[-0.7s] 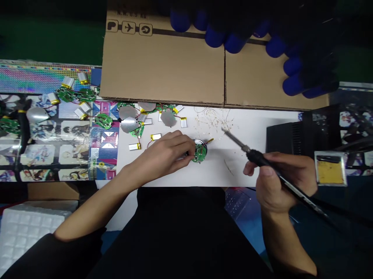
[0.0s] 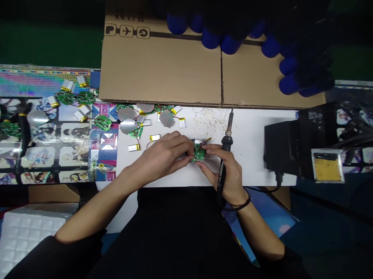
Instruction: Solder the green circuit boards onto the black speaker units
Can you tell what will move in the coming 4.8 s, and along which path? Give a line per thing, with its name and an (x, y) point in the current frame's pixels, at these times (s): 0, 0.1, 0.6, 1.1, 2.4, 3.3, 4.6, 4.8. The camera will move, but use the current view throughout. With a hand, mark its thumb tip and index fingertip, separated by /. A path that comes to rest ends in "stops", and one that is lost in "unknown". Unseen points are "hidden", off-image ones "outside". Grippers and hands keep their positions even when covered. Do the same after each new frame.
black soldering iron: (225, 155) (226, 155) (219, 157) (219, 157) (248, 195) (248, 193) (209, 142) (175, 147)
black and blue speaker unit: (198, 149) (198, 148) (198, 148) (198, 148) (201, 149) (201, 149) (148, 130) (57, 42)
green circuit board with battery: (199, 153) (199, 152) (199, 149) (200, 149) (205, 152) (204, 152) (141, 127) (40, 28)
left hand: (194, 157)/(193, 157) (194, 156)/(193, 156) (194, 157)/(194, 155) (194, 158)/(194, 157) (193, 155)/(196, 156) (193, 155)/(196, 156) (152, 142)/(140, 137) (82, 59)/(58, 58)
right hand: (199, 164)/(207, 152) (200, 163)/(208, 151) (200, 161)/(201, 155) (199, 160)/(200, 154) (233, 189)/(233, 181) (235, 187)/(234, 180) (187, 148)/(192, 139) (157, 159)/(158, 148)

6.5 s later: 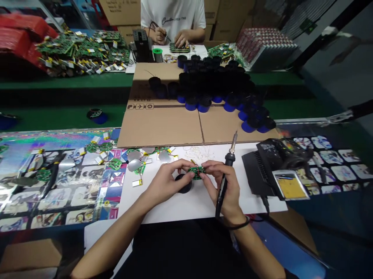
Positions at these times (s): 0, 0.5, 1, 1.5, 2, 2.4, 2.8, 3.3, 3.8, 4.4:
black soldering iron: (226, 170) (228, 171) (225, 177) (202, 189) (206, 186) (200, 184) (204, 174) (214, 176) (232, 186) (221, 190)
green circuit board with battery: (197, 171) (196, 169) (198, 169) (185, 188) (186, 184) (182, 183) (182, 181) (186, 180) stops
left hand: (193, 172)/(196, 169) (190, 171)/(195, 170) (194, 171)/(190, 168) (178, 186)/(177, 185) (183, 173)/(182, 174) (181, 180)/(180, 181) (183, 180)/(182, 183) (182, 183)/(183, 185) stops
right hand: (203, 177)/(211, 169) (202, 179)/(215, 169) (196, 182)/(208, 171) (189, 197)/(186, 188) (191, 194)/(189, 184) (187, 192)/(183, 184) (186, 181)/(192, 174) (199, 182)/(200, 178) (223, 181)/(224, 177) (211, 191)/(212, 188)

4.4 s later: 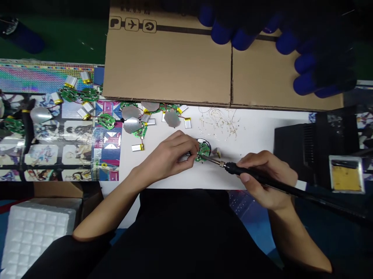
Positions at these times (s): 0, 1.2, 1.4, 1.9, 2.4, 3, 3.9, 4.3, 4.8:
black soldering iron: (254, 174) (250, 172) (259, 173) (242, 163) (231, 154) (270, 184) (248, 200) (256, 205) (278, 183)
left hand: (196, 154)/(197, 158) (197, 156)/(198, 158) (197, 156)/(198, 158) (197, 156)/(198, 158) (199, 158)/(202, 155) stops
right hand: (237, 171)/(240, 168) (237, 168)/(237, 165) (249, 167)/(249, 165) (227, 168)/(225, 157) (207, 159)/(210, 148) (268, 185)/(269, 166) (231, 187)/(229, 182) (239, 192)/(240, 184) (263, 174)/(275, 170)

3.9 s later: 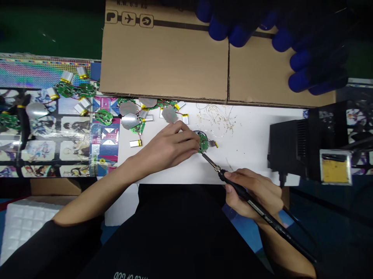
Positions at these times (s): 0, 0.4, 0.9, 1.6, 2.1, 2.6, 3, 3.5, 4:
black soldering iron: (242, 192) (250, 196) (271, 175) (254, 160) (242, 158) (191, 125) (231, 133) (333, 143) (307, 144)
black and blue speaker unit: (200, 141) (201, 141) (200, 141) (140, 77) outside outside stops
green circuit board with battery: (203, 143) (203, 143) (203, 142) (131, 67) outside outside stops
black and blue speaker unit: (220, 26) (220, 26) (220, 26) (220, 26) (220, 26) (220, 26) (217, 21) (198, 136) (199, 144)
green circuit board with battery: (170, 115) (170, 115) (170, 115) (170, 115) (170, 115) (170, 115) (192, 120) (247, 146) (223, 137)
left hand: (199, 152)/(200, 150) (199, 151)/(201, 149) (198, 151)/(200, 149) (139, 104)/(119, 90) (88, 7)/outside (197, 33)/(202, 2) (218, 37)/(218, 21) (199, 146)/(201, 134) (219, 136)/(221, 133)
right hand: (226, 181)/(224, 175) (234, 184)/(235, 177) (257, 168)/(268, 164) (246, 153)/(248, 149) (233, 155)/(240, 146) (181, 128)/(180, 126) (216, 131)/(216, 127) (271, 139)/(312, 140) (256, 142)/(284, 139)

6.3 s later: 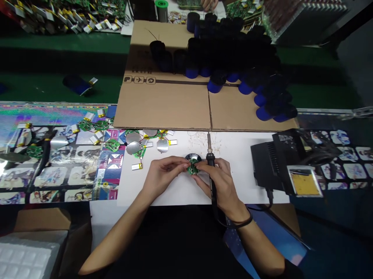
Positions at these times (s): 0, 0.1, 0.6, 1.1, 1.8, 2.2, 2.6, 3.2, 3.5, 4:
black soldering iron: (212, 172) (212, 172) (215, 162) (213, 162) (241, 169) (247, 182) (232, 185) (229, 184) (233, 185) (222, 175)
left hand: (189, 165)/(189, 163) (189, 165)/(189, 164) (190, 163)/(190, 164) (188, 162)/(186, 165) (189, 167)/(189, 170) stops
right hand: (196, 174)/(195, 166) (195, 175)/(195, 166) (195, 166)/(201, 159) (191, 166)/(201, 160) (243, 170)/(235, 157) (232, 176)/(236, 173) (218, 181)/(222, 178) (215, 180)/(220, 178) (219, 181)/(224, 178) (206, 177)/(207, 167)

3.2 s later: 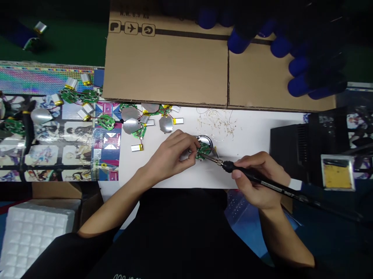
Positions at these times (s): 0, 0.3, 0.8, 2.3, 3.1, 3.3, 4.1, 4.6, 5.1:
black soldering iron: (248, 174) (253, 175) (240, 164) (259, 201) (249, 196) (248, 195) (271, 192) (291, 175) (179, 134)
black and blue speaker unit: (205, 145) (204, 145) (205, 146) (207, 141) (208, 142) (207, 142) (208, 141) (205, 142) (71, 24)
green circuit board with battery: (203, 150) (203, 151) (203, 151) (210, 145) (210, 145) (210, 145) (210, 144) (206, 144) (60, 8)
left hand: (193, 151)/(196, 156) (193, 151)/(196, 156) (194, 152)/(196, 156) (204, 147)/(201, 149) (203, 147)/(202, 147) (203, 148)/(202, 147) (201, 148)/(202, 148) (199, 151)/(197, 148) (77, 36)/(55, 29)
right hand: (230, 168)/(236, 166) (235, 169)/(242, 166) (218, 164)/(222, 153) (245, 190)/(252, 180) (237, 181)/(236, 177) (236, 181)/(236, 176) (257, 183)/(267, 175) (274, 167)/(287, 157) (166, 139)/(165, 132)

